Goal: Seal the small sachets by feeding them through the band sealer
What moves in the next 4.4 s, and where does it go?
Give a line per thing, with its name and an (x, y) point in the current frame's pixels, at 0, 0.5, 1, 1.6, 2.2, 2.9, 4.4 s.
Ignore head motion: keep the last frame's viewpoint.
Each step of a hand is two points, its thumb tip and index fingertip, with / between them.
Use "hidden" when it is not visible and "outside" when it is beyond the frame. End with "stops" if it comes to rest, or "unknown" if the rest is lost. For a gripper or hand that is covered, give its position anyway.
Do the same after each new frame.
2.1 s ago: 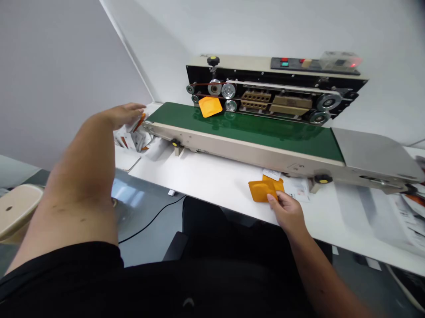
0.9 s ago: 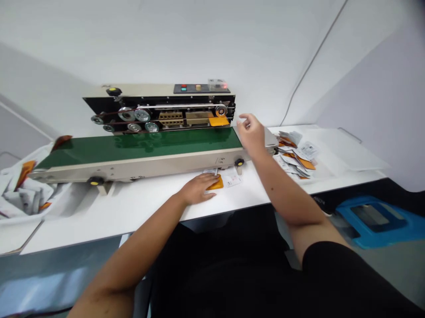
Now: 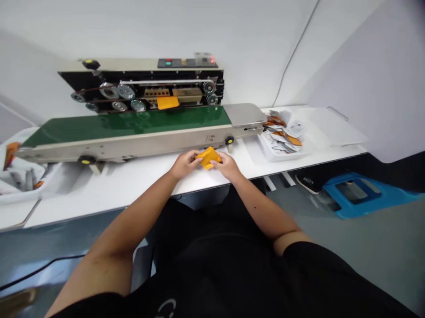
orange sachet: (210, 157) (207, 153) (213, 144) (217, 99) (225, 94) (201, 101) (130, 105)
white sachet: hidden hidden hidden (204, 156) (204, 156) (204, 156) (214, 154)
left hand: (204, 159)/(203, 156) (199, 158)/(200, 158) (205, 165)/(208, 162) stops
right hand: (210, 162)/(210, 159) (215, 156)/(213, 153) (221, 148)/(224, 143) (224, 102)/(227, 98) (241, 101)/(238, 101) (212, 104)/(213, 105) (214, 159)/(218, 145)

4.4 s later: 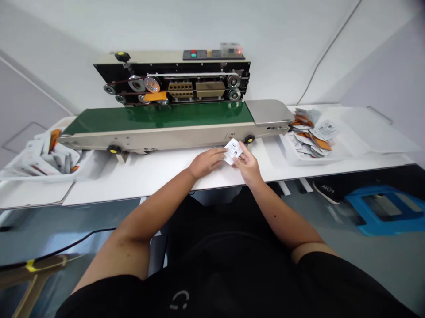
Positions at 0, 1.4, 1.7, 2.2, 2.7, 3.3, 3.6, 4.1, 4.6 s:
white sachet: (232, 151) (208, 96) (208, 96) (208, 96) (208, 96) (208, 96) (208, 96) hidden hidden
white sachet: hidden (236, 171) (244, 179) (257, 112) (155, 91) stops
white sachet: hidden (222, 161) (221, 159) (220, 152) (225, 148) (225, 150) (245, 98) (236, 95) (217, 92)
left hand: (223, 162)/(226, 159) (224, 165)/(225, 154) (221, 156)/(216, 158) (215, 151)/(215, 149) (215, 153)/(216, 152) (220, 155)/(217, 150) (221, 157)/(218, 154) stops
right hand: (234, 156)/(237, 142) (232, 183)/(232, 165) (249, 174)/(247, 174) (262, 111)/(265, 110) (244, 91)/(245, 89) (234, 149)/(234, 152) (255, 93)/(255, 95) (241, 92)/(246, 86) (323, 103)/(331, 94)

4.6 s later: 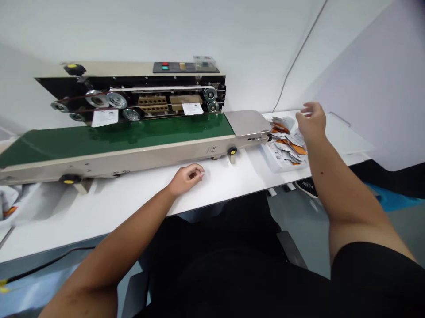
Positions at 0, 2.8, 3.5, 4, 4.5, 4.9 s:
bunch of white and orange sachets: hidden (260, 165) (209, 186) (205, 185) stops
white sachet: hidden hidden hidden (204, 171) (231, 108) (56, 131)
left hand: (203, 175)/(202, 174) (203, 176)/(202, 177) (207, 184)/(209, 169) (192, 169)/(193, 169) (207, 184)/(209, 166) (203, 174)/(205, 172)
right hand: (295, 114)/(300, 105) (258, 169)/(252, 156) (210, 193)/(203, 174) (211, 181)/(207, 167) (235, 108)/(232, 110) (227, 125)/(228, 111)

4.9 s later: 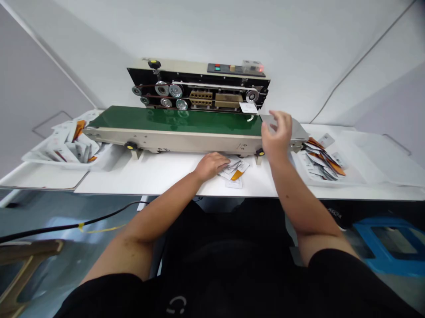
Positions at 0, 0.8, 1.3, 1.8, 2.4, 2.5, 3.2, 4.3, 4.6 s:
white sachet: hidden (230, 165) (265, 122) (221, 108) stops
white sachet: hidden hidden hidden hidden (230, 157) (249, 147) (254, 108) (205, 105) (205, 105)
white sachet: hidden hidden hidden hidden hidden hidden (231, 164) (257, 107) (243, 108)
left hand: (229, 165)/(231, 164) (223, 158)/(223, 157) (230, 172)/(235, 162) (229, 165)/(231, 163) (225, 161)/(223, 154) (227, 164)/(225, 155) (228, 173)/(234, 166) (226, 182)/(237, 169) (226, 162)/(229, 159)
right hand: (265, 123)/(268, 110) (235, 175)/(234, 158) (269, 126)/(270, 122) (270, 111)/(269, 103) (239, 155)/(238, 154) (255, 140)/(251, 141) (260, 100)/(267, 102) (263, 106)/(265, 108) (261, 128)/(260, 125)

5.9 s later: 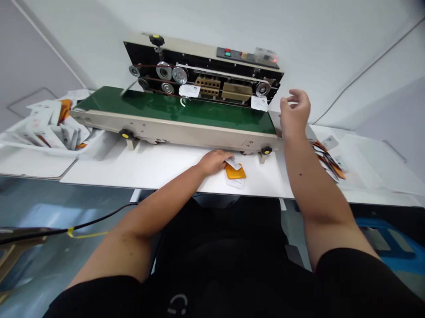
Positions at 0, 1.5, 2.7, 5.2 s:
white sachet: (233, 163) (259, 102) (259, 102) hidden
orange sachet: (235, 172) (230, 160) (100, 73) (100, 73)
white sachet: (235, 182) (235, 182) (232, 160) (171, 80)

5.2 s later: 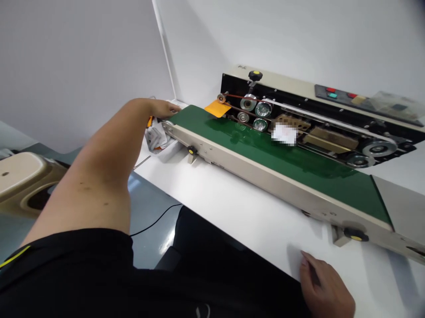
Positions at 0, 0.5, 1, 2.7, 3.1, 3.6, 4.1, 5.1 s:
bunch of white and orange sachets: hidden hidden hidden outside outside (332, 247) (306, 234) (321, 240)
orange sachet: hidden hidden hidden outside outside (316, 235) (296, 221) outside

